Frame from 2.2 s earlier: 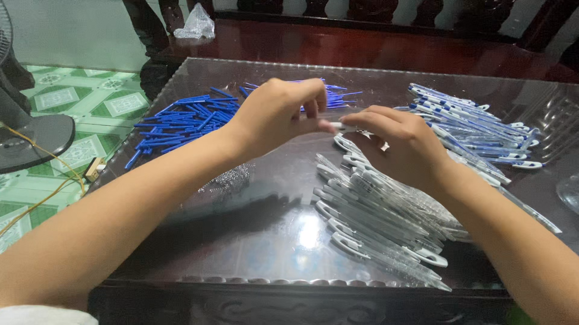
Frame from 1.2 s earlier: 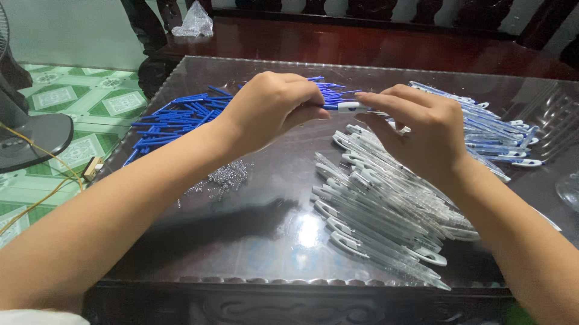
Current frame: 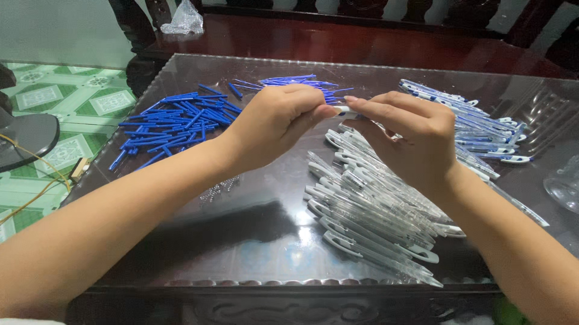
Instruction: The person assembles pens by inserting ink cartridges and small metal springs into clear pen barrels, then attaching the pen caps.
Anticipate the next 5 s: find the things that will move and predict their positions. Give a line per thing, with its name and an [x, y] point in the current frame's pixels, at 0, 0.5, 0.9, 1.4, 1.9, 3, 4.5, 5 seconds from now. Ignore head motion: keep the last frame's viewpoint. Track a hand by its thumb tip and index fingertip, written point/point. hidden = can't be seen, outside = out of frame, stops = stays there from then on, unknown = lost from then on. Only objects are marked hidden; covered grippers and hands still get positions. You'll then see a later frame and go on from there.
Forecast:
clear pen barrel with white clip: [371, 117] [428, 74] [439, 99] hidden hidden hidden hidden hidden
clear pen barrel with white clip: hidden hidden hidden hidden [400, 104] [366, 123] [379, 85] [367, 109]
left hand: [328, 107]/[311, 122] [312, 104]/[294, 96] [259, 105]/[246, 97] [287, 129]/[290, 107] [285, 101]/[290, 95] [242, 162]/[233, 157] [324, 126]/[330, 121] [325, 106]/[320, 108]
right hand: [351, 113]/[346, 102] [411, 78]/[413, 63] [424, 104]/[430, 96] [392, 138]/[397, 139] [403, 108]/[400, 112] [365, 124]/[363, 127] [381, 81]/[394, 71] [356, 121]/[353, 100]

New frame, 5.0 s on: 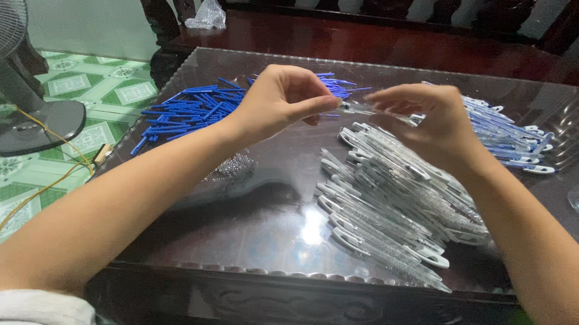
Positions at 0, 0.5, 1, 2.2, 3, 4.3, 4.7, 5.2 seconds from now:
clear pen barrel with white clip: [380, 110] [388, 83] [384, 89] [400, 97] [380, 126] [386, 117] [392, 117] [377, 133]
thin blue ink cartridge: hidden hidden hidden [376, 107] [348, 123] [355, 110] [356, 104] hidden
blue plastic pen tube: hidden hidden hidden [246, 134] [317, 115] [327, 78] [332, 81] hidden
left hand: [339, 104]/[334, 106] [294, 120]/[295, 112] [290, 111]/[291, 105] [244, 141]/[238, 125] [311, 120]/[329, 109] [330, 75]/[329, 62] [334, 78]/[328, 68] [349, 130]/[350, 132]
right hand: [368, 122]/[367, 101] [394, 95]/[388, 78] [390, 99]/[382, 85] [371, 102]/[367, 100] [358, 134]/[356, 129] [362, 122]/[366, 125] [363, 119]/[368, 123] [353, 142]/[359, 131]

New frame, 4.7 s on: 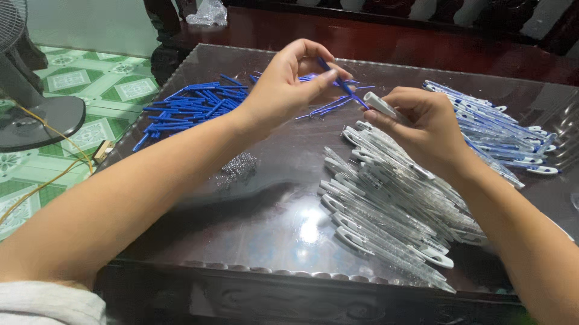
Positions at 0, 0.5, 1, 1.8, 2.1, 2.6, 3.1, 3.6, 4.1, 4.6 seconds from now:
clear pen barrel with white clip: [394, 114] [379, 130] [432, 84] [405, 101] [381, 123] [385, 105] [378, 114] [381, 113] [383, 111] [467, 109]
blue plastic pen tube: [335, 77] hidden hidden hidden hidden [333, 95] hidden hidden hidden hidden
left hand: [336, 74]/[330, 63] [351, 127]/[351, 129] [320, 70]/[320, 73] [331, 85]/[329, 84] [359, 97]/[362, 95] [328, 96]/[323, 94] [335, 111]/[327, 108] [340, 108]/[328, 104] [342, 97]/[321, 114] [313, 110]/[300, 109]
right hand: [365, 116]/[370, 120] [355, 139]/[361, 128] [417, 90]/[410, 75] [390, 108]/[387, 93] [364, 124]/[355, 107] [377, 113]/[378, 96] [370, 122]/[366, 108] [371, 120]/[370, 107] [374, 117]/[373, 103] [468, 111]/[469, 111]

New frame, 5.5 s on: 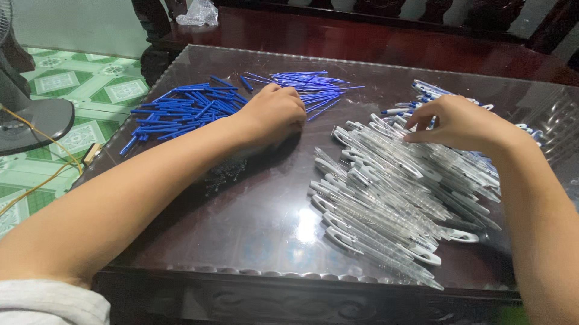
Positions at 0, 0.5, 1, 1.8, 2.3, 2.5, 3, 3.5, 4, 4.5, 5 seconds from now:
clear pen barrel with white clip: hidden hidden [378, 115] [376, 105] [374, 105] [375, 103] [391, 102] [392, 100] [388, 104] [372, 127] [373, 126]
thin blue ink cartridge: hidden hidden hidden hidden hidden hidden [376, 86] [368, 87] [365, 91] [334, 124] [333, 122]
blue plastic pen tube: hidden hidden hidden hidden hidden hidden hidden hidden [247, 115] [306, 118] [308, 117]
left hand: [297, 126]/[296, 129] [301, 119]/[302, 117] [328, 76]/[322, 71] [309, 112]/[302, 107] [284, 117]/[295, 116] [285, 119]/[291, 117] [350, 120]/[345, 120] [233, 112]/[240, 104] [245, 126]/[251, 120] [301, 124]/[313, 115] [298, 120]/[311, 113]
right hand: [405, 141]/[409, 136] [409, 131]/[411, 120] [375, 121]/[365, 116] [374, 104]/[362, 100] [376, 106]/[365, 105] [377, 105]/[367, 102] [363, 100]/[359, 101] [366, 100]/[360, 97] [362, 102]/[358, 101] [347, 134]/[345, 131] [350, 132]/[348, 132]

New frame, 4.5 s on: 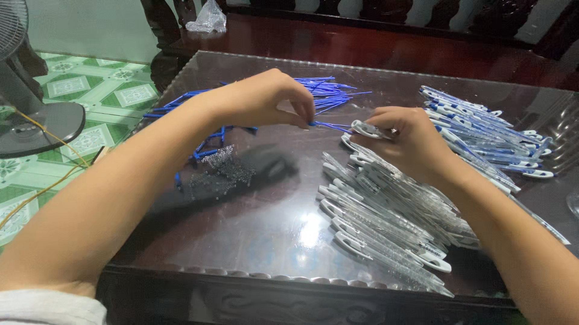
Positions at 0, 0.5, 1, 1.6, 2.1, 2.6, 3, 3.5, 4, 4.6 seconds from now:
clear pen barrel with white clip: [378, 133] [379, 131] [373, 139] [382, 126] [393, 118] [385, 124] [374, 131] [379, 115] stops
thin blue ink cartridge: [340, 129] [339, 127] [341, 129] [346, 117] [345, 106] [343, 114] hidden hidden hidden hidden
blue plastic pen tube: [312, 123] [314, 122] [312, 113] [315, 109] [302, 97] [311, 104] hidden hidden hidden hidden
left hand: [307, 129]/[320, 120] [305, 125]/[318, 119] [323, 125]/[331, 124] [335, 116]/[343, 115] [321, 102]/[311, 105] [328, 112]/[321, 113] [351, 113]/[357, 103] [326, 104]/[312, 114] [338, 105]/[329, 116] [348, 93]/[326, 132]
right hand: [353, 139]/[351, 136] [356, 137]/[354, 137] [359, 142]/[350, 134] [358, 132]/[356, 116] [373, 119]/[360, 103] [365, 129]/[353, 106] [354, 136]/[351, 116] [366, 120]/[366, 105] [368, 120]/[366, 104] [366, 118]/[372, 109]

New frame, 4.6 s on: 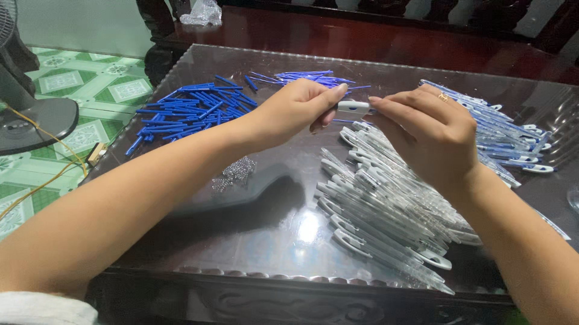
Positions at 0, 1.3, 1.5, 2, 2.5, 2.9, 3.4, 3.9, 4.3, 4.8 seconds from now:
clear pen barrel with white clip: [378, 112] [438, 94] [457, 106] hidden hidden hidden hidden hidden hidden hidden
clear pen barrel with white clip: hidden hidden hidden hidden hidden [407, 140] [377, 121] [375, 116] [376, 116] [377, 104]
left hand: [348, 87]/[325, 127] [326, 95]/[302, 115] [291, 110]/[281, 106] [307, 124]/[325, 111] [320, 121]/[319, 121] [317, 122]/[318, 119] [334, 74]/[336, 74] [342, 74]/[343, 71] [337, 74]/[341, 68] [343, 69]/[354, 59]
right hand: [367, 113]/[373, 103] [427, 100]/[434, 90] [449, 107]/[453, 107] [387, 140]/[390, 136] [384, 140]/[389, 136] [387, 145]/[387, 134] [384, 127]/[374, 125] [382, 120]/[371, 123] [381, 119]/[368, 122] [381, 112]/[373, 113]

